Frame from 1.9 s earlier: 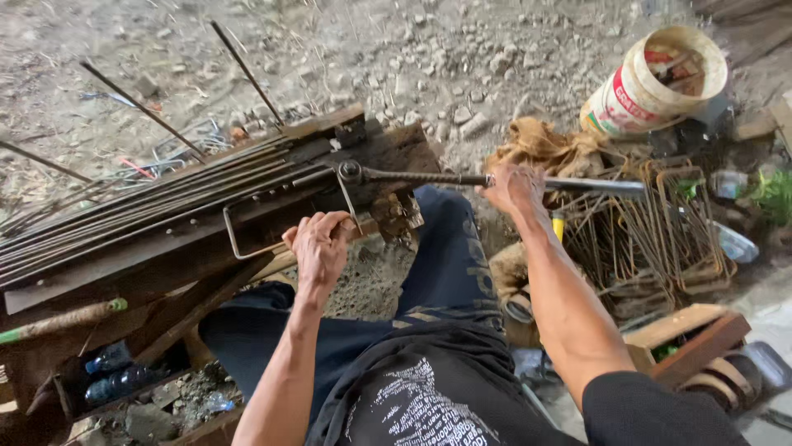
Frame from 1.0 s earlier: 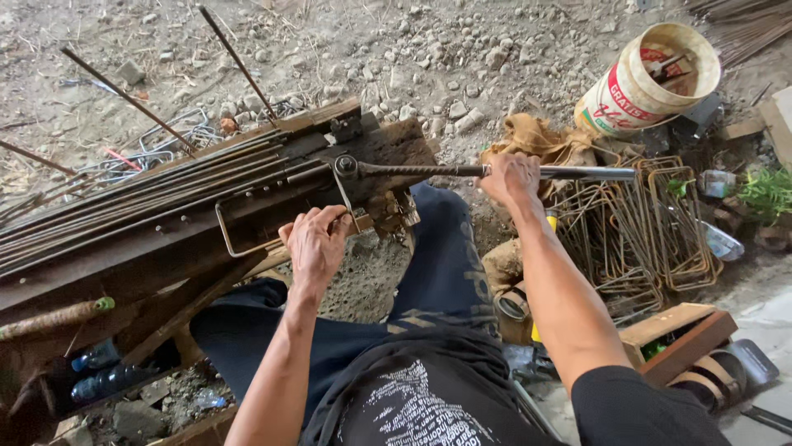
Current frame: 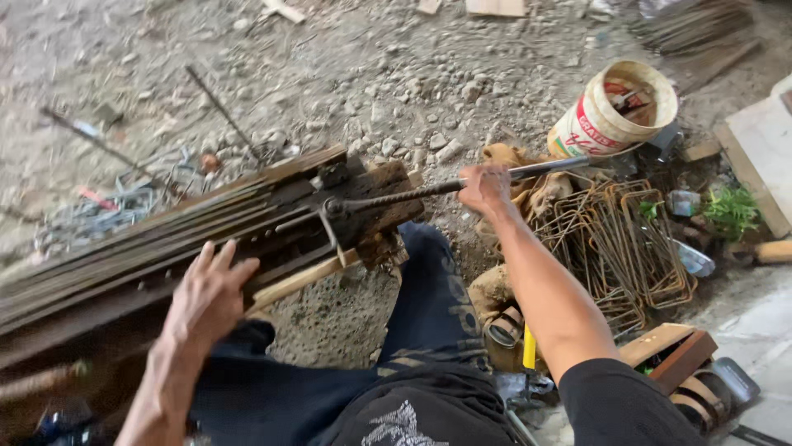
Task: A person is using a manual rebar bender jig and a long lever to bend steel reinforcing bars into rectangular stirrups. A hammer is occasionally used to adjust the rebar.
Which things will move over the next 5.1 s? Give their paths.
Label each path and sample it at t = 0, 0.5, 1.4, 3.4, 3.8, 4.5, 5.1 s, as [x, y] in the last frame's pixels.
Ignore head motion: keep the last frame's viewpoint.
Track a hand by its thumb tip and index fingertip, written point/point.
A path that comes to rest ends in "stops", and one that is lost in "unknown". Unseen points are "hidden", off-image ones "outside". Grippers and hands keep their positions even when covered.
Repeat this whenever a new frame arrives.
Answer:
long steel bending lever: [463, 185] [467, 182] [466, 179] [429, 141] [473, 219] [477, 233] [471, 202]
bent rectangular rebar stirrup: [275, 248] [202, 205] [305, 275] [308, 270] [306, 274] [308, 270] [290, 248]
left hand: [232, 289]/[255, 261] [170, 272]/[166, 257] [354, 308]/[323, 268] [359, 303]/[334, 255] [358, 309]/[333, 260] [358, 304]/[335, 258] [334, 250]/[345, 248]
right hand: [462, 189]/[469, 191] [470, 190]/[468, 190] [469, 188]/[469, 185] [423, 146]/[436, 141] [453, 220]/[476, 227] [458, 238]/[483, 244] [467, 205]/[474, 211]

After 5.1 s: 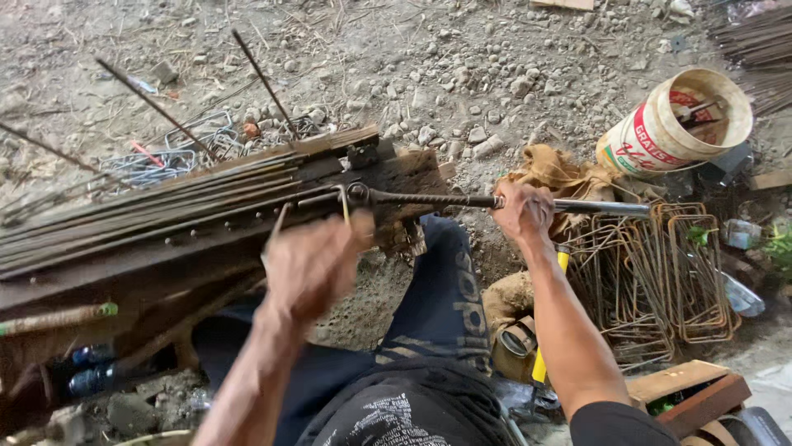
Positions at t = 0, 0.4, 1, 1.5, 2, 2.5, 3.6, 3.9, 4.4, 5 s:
long steel bending lever: [502, 202] [503, 199] [496, 196] [496, 196] [496, 196] [496, 196] [486, 200] [491, 199] [504, 197] [489, 201]
bent rectangular rebar stirrup: [309, 223] [310, 207] [230, 250] [259, 336] [205, 119] hidden hidden hidden hidden hidden
left hand: [352, 231]/[363, 230] [346, 213]/[368, 198] [109, 273]/[100, 268] [173, 334]/[172, 324] [161, 359]/[160, 338] [177, 366]/[175, 346] [114, 218]/[109, 199] [145, 209]/[144, 208] [148, 201]/[147, 201] [166, 200]/[181, 189]
right hand: [498, 205]/[505, 211] [499, 203]/[506, 206] [335, 172]/[308, 175] [302, 291]/[305, 289] [187, 87]/[209, 114] [182, 53]/[203, 64] [429, 173]/[444, 190] [437, 172]/[447, 185] [436, 172]/[438, 180] [433, 133]/[430, 124]

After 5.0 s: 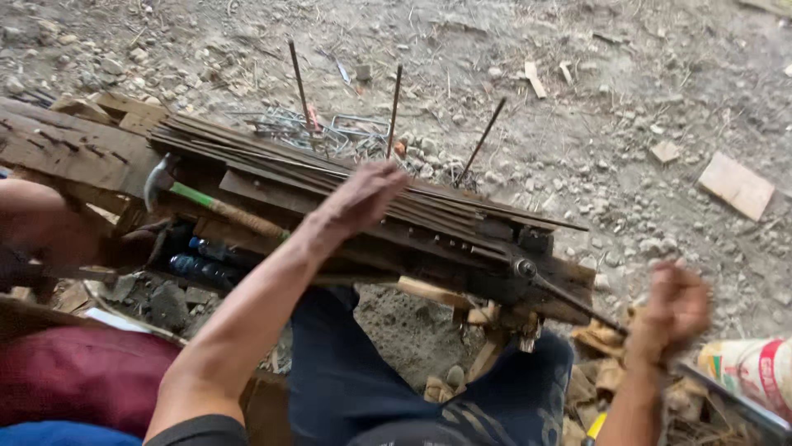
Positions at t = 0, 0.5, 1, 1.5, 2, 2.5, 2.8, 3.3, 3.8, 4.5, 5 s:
long steel bending lever: [656, 354] [527, 163] stops
green-handled claw hammer: [217, 206] [217, 206] [217, 206] [217, 206] [213, 214] [472, 297] [691, 408] [586, 338] [598, 336] [745, 379] [658, 346]
straight thin rebar rod: [415, 181] [569, 213] [544, 277] [489, 282] [502, 267] [536, 309] [555, 291] [547, 284] [530, 288] [541, 284] [548, 280]
left hand: [394, 190]/[408, 188] [499, 303]/[494, 291] [491, 358]/[497, 365] [426, 394]/[429, 397] [384, 431]/[377, 436] [436, 386]/[444, 391] [443, 351]/[446, 358] [435, 346]/[435, 359] [416, 357]/[415, 373] [431, 347]/[435, 363] [434, 340]/[437, 359]
right hand: [646, 269]/[647, 261] [529, 315]/[525, 313] [517, 290]/[503, 289] [417, 269]/[412, 258] [253, 245]/[252, 235] [464, 350]/[460, 342] [669, 437]/[639, 427] [576, 374]/[577, 389] [595, 370]/[587, 384] [686, 405]/[665, 398] [623, 374]/[609, 379]

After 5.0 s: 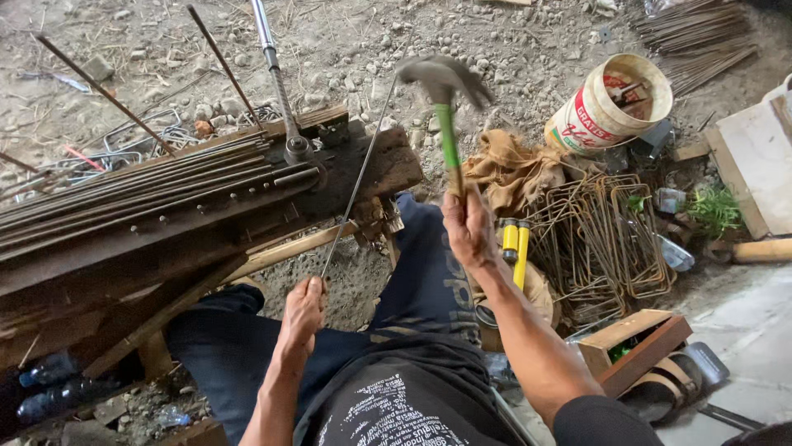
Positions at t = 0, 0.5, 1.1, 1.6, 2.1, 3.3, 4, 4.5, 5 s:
green-handled claw hammer: [450, 155] [416, 194] [474, 218] [458, 212] [407, 182] [434, 163] [426, 178] [407, 181] [64, 286]
straight thin rebar rod: [368, 161] [365, 165] [374, 177] [365, 185] [366, 158] [329, 265] [332, 270] [325, 277] [327, 258]
left hand: [313, 280]/[325, 292] [318, 278]/[330, 289] [388, 248]/[386, 264] [352, 291]/[345, 297] [340, 291]/[330, 296] [269, 435]/[269, 443] [266, 433]/[266, 445] [268, 426]/[267, 443] [275, 396]/[284, 400]
right hand: [445, 195]/[443, 206] [420, 225]/[427, 229] [475, 244]/[470, 257] [462, 236]/[461, 249] [415, 221]/[427, 225] [440, 192]/[444, 175] [432, 211]/[436, 217] [425, 214]/[433, 219] [152, 282]/[110, 268]

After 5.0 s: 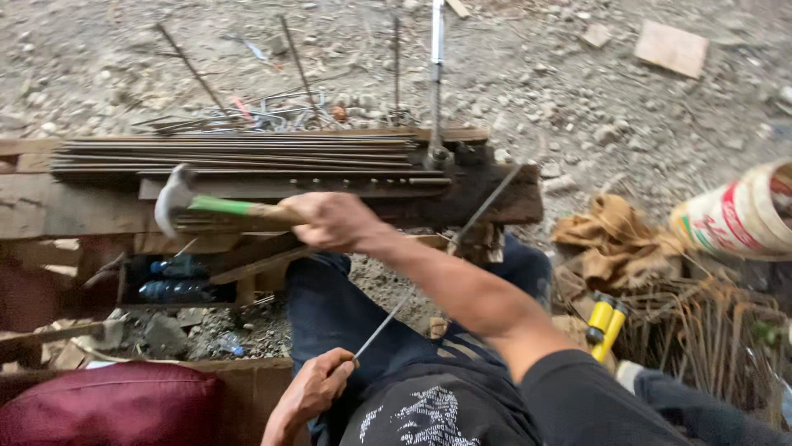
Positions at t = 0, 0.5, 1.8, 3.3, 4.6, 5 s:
long steel bending lever: [437, 74] [437, 74] [437, 74] [437, 74] [570, 135] [596, 217]
green-handled claw hammer: [247, 209] [173, 215] stops
straight thin rebar rod: [436, 263] [445, 253] [318, 176] [308, 169] [314, 176] [309, 177]
left hand: [353, 366]/[358, 372] [345, 366]/[358, 356] [159, 189]/[167, 184] [334, 183]/[334, 171] stops
right hand: [303, 230]/[279, 207] [211, 222]/[203, 214] [499, 171]/[502, 165] [455, 126]/[432, 114] [579, 137]/[567, 134] [581, 222]/[601, 229]

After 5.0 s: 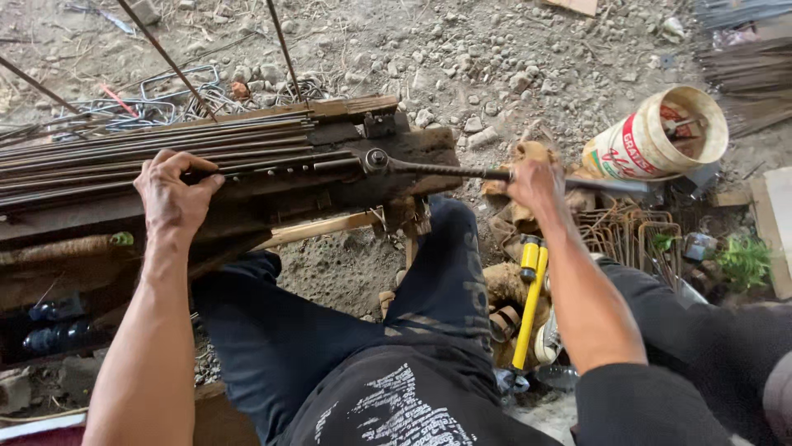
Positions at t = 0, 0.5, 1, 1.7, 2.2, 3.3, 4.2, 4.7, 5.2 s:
long steel bending lever: [510, 175] [512, 237] [512, 170] [303, 35] [303, 35] [303, 35] [303, 35] [350, 24] [456, 64]
straight thin rebar rod: [188, 178] [176, 177] [179, 182] [166, 179] [346, 109] [368, 155] [386, 152] [383, 151] [360, 157]
left hand: [221, 178]/[214, 168] [221, 179]/[213, 165] [221, 183]/[214, 168] [223, 165]/[226, 159] [324, 71]/[323, 59] [244, 199]/[236, 181] [241, 207]/[234, 184] [239, 203]/[234, 181] [240, 200]/[237, 181]
right hand: [499, 180]/[518, 184] [490, 243]/[510, 249] [483, 194]/[507, 156] [383, 129]/[388, 138] [364, 171]/[359, 163] [432, 148]/[427, 143] [338, 92]/[315, 77] [369, 78]/[357, 76] [464, 75]/[469, 77]

